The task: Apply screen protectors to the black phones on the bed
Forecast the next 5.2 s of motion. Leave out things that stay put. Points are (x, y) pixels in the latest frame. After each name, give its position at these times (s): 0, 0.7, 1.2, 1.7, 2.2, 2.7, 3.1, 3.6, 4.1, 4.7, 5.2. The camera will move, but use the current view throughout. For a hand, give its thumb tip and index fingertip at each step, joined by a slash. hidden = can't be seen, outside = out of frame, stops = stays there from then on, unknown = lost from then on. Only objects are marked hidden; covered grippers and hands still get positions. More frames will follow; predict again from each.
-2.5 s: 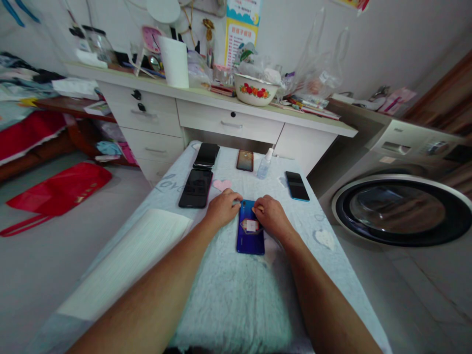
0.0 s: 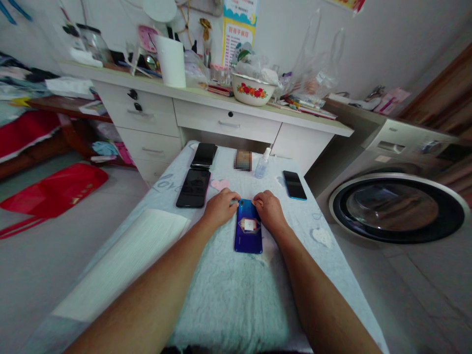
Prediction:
right hand: (255, 201)/(253, 203) (257, 206)/(256, 207) (258, 213)/(255, 214) (258, 218)/(255, 220) (256, 208)/(255, 209) (257, 200)/(255, 202) (256, 199)/(253, 201) (254, 199)/(252, 200) (248, 197)/(246, 200) (245, 198)/(243, 200) (245, 201)/(242, 203)

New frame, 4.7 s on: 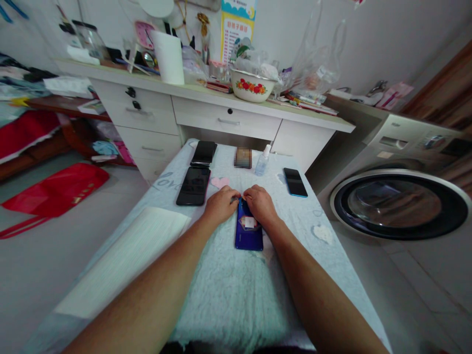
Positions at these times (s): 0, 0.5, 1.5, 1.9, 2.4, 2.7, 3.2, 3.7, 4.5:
right hand: (245, 195)/(243, 198) (245, 198)/(243, 200) (245, 202)/(243, 205) (245, 204)/(244, 206) (245, 204)/(245, 208) (245, 209)/(244, 213) (247, 208)/(245, 212) (248, 210)/(246, 215) (253, 219)/(247, 223)

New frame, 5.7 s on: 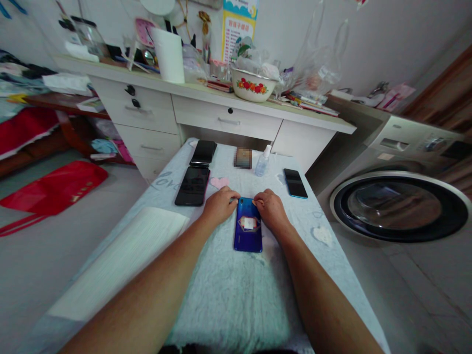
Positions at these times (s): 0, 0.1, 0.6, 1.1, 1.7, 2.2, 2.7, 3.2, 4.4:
right hand: (256, 201)/(253, 202) (254, 202)/(251, 204) (249, 203)/(246, 205) (246, 195)/(244, 198) (244, 208)/(242, 213) (240, 206)/(237, 211) (239, 195)/(238, 198) (242, 196)/(240, 199) (239, 198)/(236, 200)

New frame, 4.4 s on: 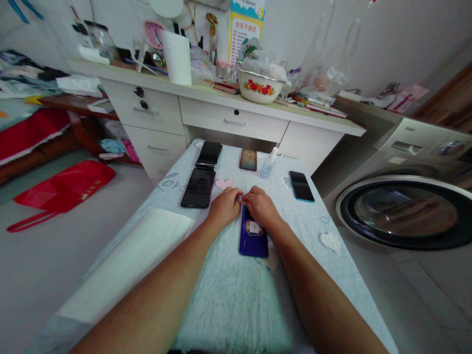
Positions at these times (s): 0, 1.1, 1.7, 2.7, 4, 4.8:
right hand: (245, 201)/(242, 203) (247, 198)/(246, 200) (249, 198)/(248, 200) (258, 199)/(255, 201) (251, 198)/(250, 201) (254, 199)/(252, 201)

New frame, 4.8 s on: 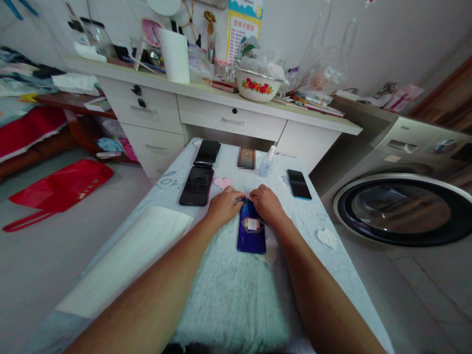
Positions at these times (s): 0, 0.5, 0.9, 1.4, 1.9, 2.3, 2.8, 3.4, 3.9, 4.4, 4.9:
right hand: (252, 196)/(250, 199) (256, 197)/(255, 200) (259, 198)/(257, 200) (262, 199)/(261, 201) (264, 205)/(262, 206) (264, 211)/(261, 212) (261, 207)/(260, 208) (256, 204)/(254, 207) (253, 206)/(252, 208) (256, 200)/(254, 201) (252, 200)/(250, 201)

